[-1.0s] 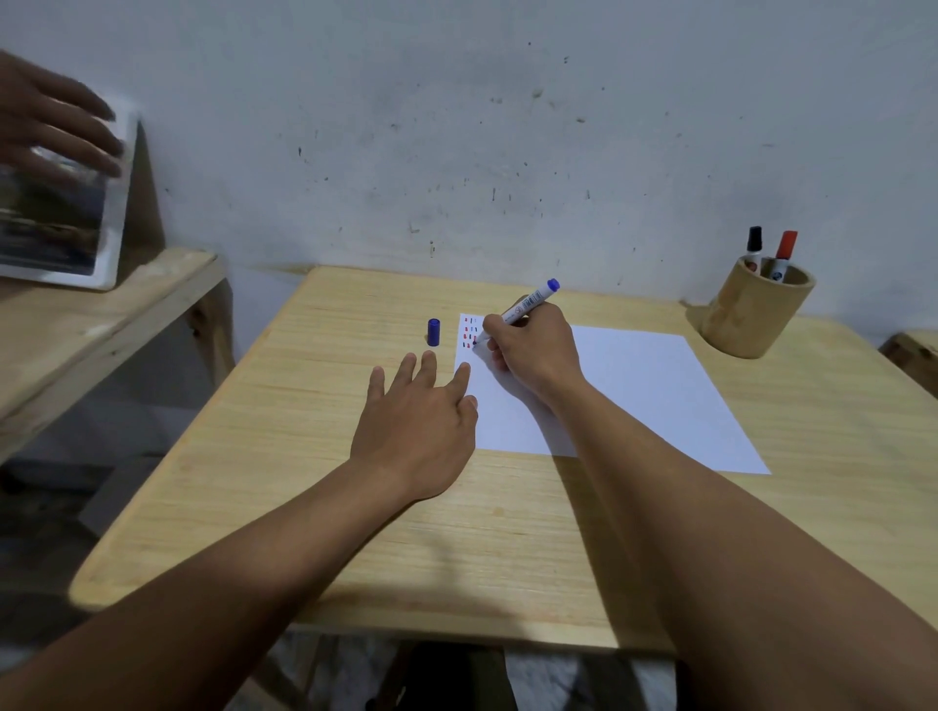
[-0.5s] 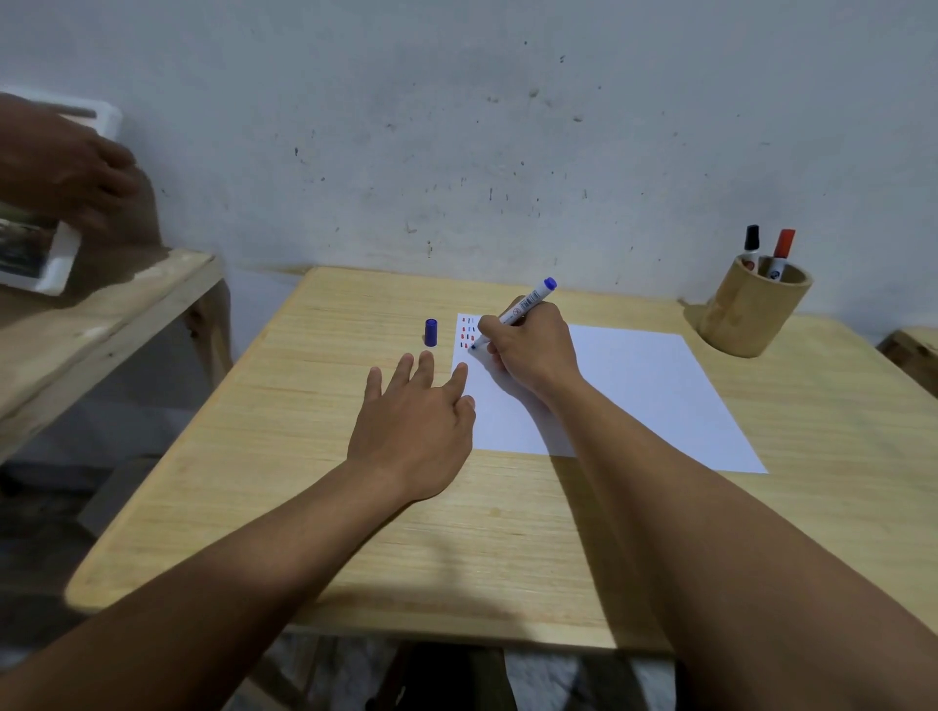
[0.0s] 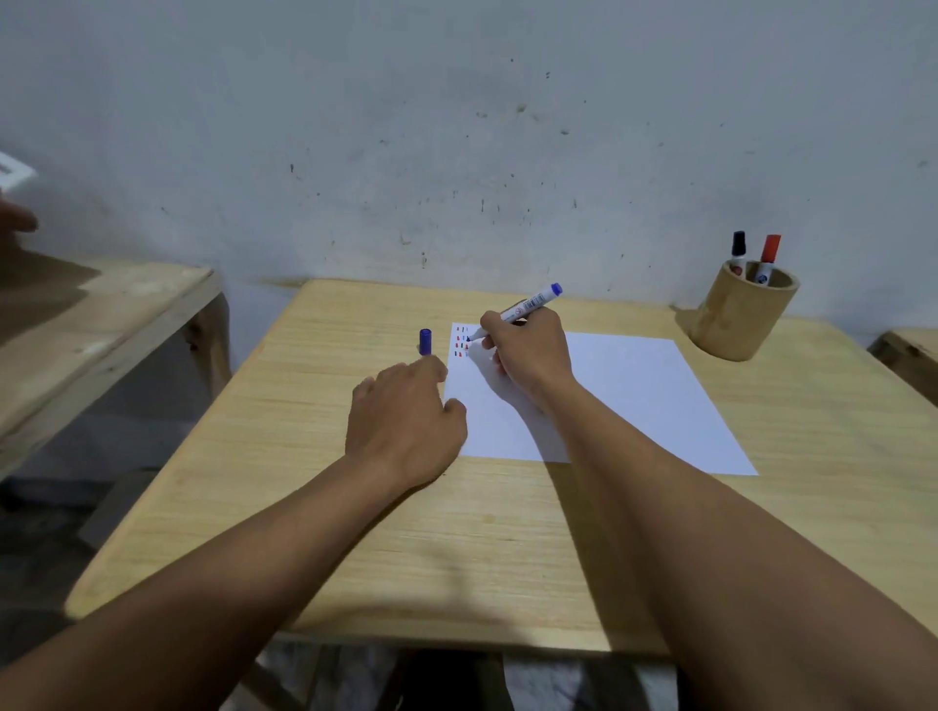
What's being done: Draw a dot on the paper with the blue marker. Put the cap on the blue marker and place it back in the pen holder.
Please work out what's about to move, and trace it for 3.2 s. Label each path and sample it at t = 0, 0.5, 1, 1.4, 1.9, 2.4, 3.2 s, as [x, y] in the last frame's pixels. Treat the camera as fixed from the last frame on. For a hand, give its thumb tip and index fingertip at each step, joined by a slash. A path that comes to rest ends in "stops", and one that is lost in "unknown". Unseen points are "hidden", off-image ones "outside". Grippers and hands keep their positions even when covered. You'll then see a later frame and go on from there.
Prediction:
blue marker: [514, 312] [550, 286] [648, 237] [693, 228] [740, 209] [797, 251] [780, 252]
blue marker cap: [425, 342] [433, 317] [548, 244] [610, 222] [681, 182] [810, 174] [801, 205]
left hand: [448, 395]/[442, 368] [438, 321]/[444, 320] [538, 229]/[547, 233] [604, 205]/[611, 208] [675, 162]/[699, 165] [828, 182]/[821, 165] [782, 318]/[743, 275]
right hand: [489, 323]/[482, 337] [531, 286]/[524, 298] [624, 236]/[622, 242] [668, 212]/[673, 226] [764, 210]/[723, 200] [793, 248]/[785, 252] [785, 252]/[779, 254]

